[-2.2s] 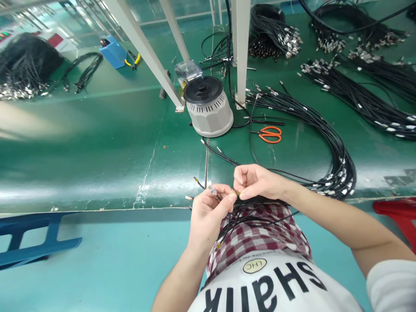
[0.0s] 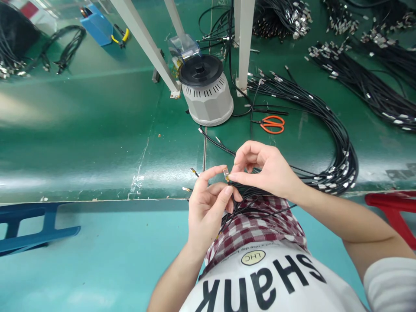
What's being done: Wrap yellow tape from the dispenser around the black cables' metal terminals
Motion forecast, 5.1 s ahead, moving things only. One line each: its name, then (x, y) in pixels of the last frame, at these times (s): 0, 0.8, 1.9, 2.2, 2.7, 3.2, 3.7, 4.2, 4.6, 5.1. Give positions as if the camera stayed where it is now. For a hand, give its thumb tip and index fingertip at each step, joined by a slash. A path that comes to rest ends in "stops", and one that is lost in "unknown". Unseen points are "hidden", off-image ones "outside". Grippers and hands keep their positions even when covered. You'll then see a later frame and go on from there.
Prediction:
left hand: (232, 188)/(224, 170) (231, 187)/(222, 170) (232, 183)/(224, 185) (231, 184)/(223, 186) (232, 186)/(224, 187) (232, 186)/(224, 188) (229, 184)/(226, 187) (230, 186)/(225, 187) (229, 183)/(227, 188) (229, 183)/(227, 184)
right hand: (230, 182)/(239, 166) (229, 180)/(241, 171) (230, 179)/(241, 175) (230, 178)/(238, 174) (229, 181)/(237, 173) (229, 180)/(238, 173) (228, 183)/(238, 174) (226, 183)/(236, 172) (227, 180)/(235, 164) (225, 181)/(235, 166)

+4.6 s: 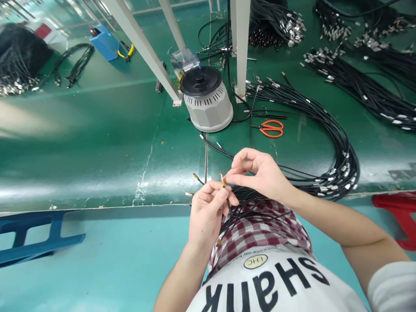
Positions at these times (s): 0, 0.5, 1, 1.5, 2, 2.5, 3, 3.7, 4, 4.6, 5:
black cable with metal terminal: (226, 189) (225, 189) (226, 192) (216, 192) (204, 186) (208, 180) (212, 174) stops
black cable with metal terminal: (213, 148) (213, 148) (213, 148) (213, 148) (215, 150) (197, 170) (231, 191) (236, 198) (237, 198) (235, 194) (226, 190)
piece of yellow tape: (224, 182) (223, 182) (224, 187) (209, 182) (196, 177) (199, 171) (203, 164) stops
left hand: (229, 187)/(228, 192) (229, 187)/(228, 188) (230, 192)/(234, 197) (211, 187)/(215, 186) (197, 191)/(193, 208) (197, 172)/(207, 169) (238, 196)/(241, 200) (234, 189)/(235, 194) (234, 188)/(231, 194) (236, 191)/(236, 194) (227, 185)/(227, 190)
right hand: (228, 184)/(235, 169) (226, 186)/(235, 171) (226, 192)/(228, 172) (229, 161)/(232, 158) (235, 160)/(239, 162) (238, 211)/(244, 209) (223, 176)/(227, 178) (231, 183)/(237, 189) (230, 184)/(236, 189) (229, 180)/(235, 184) (227, 183)/(223, 180)

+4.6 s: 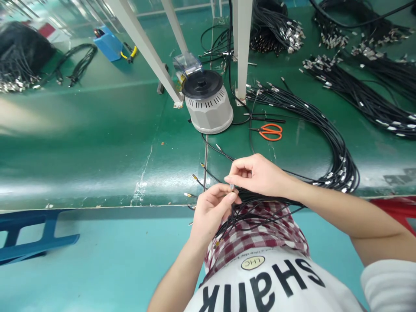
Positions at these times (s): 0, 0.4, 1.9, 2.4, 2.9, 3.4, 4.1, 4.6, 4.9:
black cable with metal terminal: (233, 196) (224, 192) (192, 195) (192, 194) (217, 193) (223, 191) (226, 190) (230, 189) (235, 188)
piece of yellow tape: hidden hidden (170, 92) (164, 105) (232, 195) (232, 192) (235, 188) (239, 185) (239, 186)
left hand: (235, 192)/(234, 196) (226, 187)/(226, 191) (199, 188)/(200, 194) (197, 187)/(199, 193) (229, 192)/(228, 195) (232, 189)/(230, 195) (233, 190)/(233, 192) (233, 189)/(234, 185) (234, 191)/(230, 177)
right hand: (228, 181)/(234, 185) (226, 185)/(222, 181) (167, 91)/(171, 84) (167, 108)/(174, 108) (233, 193)/(237, 179) (243, 179)/(240, 176) (239, 188)/(238, 191) (242, 187)/(241, 189) (239, 188)/(242, 188)

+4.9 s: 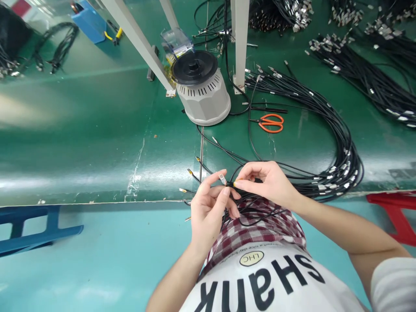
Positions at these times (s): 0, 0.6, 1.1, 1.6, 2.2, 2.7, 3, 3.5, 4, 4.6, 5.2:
black cable with metal terminal: (229, 186) (231, 190) (230, 191) (228, 192) (228, 193) (227, 192) (226, 195) (221, 191) (191, 181) hidden hidden
black cable with metal terminal: (211, 141) (211, 141) (211, 141) (211, 141) (211, 141) (211, 141) (211, 141) (211, 141) (214, 146) (181, 176) (211, 184)
piece of yellow tape: (235, 184) (229, 184) (228, 184) (226, 185) (224, 184) (224, 184) (222, 187) (218, 184) (183, 174) hidden hidden
left hand: (229, 190)/(225, 173) (232, 191)/(228, 176) (229, 188)/(226, 179) (223, 186)/(224, 181) (230, 189)/(224, 195) (229, 189)/(228, 191) (230, 192)/(224, 196) (224, 189)/(225, 194) (197, 186)/(197, 187) (164, 173)/(178, 168) (206, 184)/(214, 181)
right hand: (234, 186)/(238, 185) (228, 188)/(234, 186) (227, 188)/(233, 187) (230, 183)/(231, 186) (226, 183)/(226, 184) (226, 185)/(226, 186) (224, 188)/(223, 189) (219, 185)/(220, 187) (229, 156)/(235, 157) (239, 224)/(244, 221) (194, 170)/(200, 174)

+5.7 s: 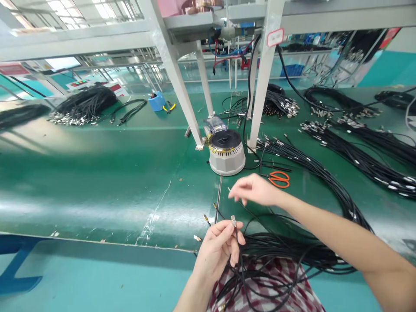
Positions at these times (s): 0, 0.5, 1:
right hand: (234, 189)/(233, 194) (234, 137)/(237, 151) (235, 144)/(237, 148)

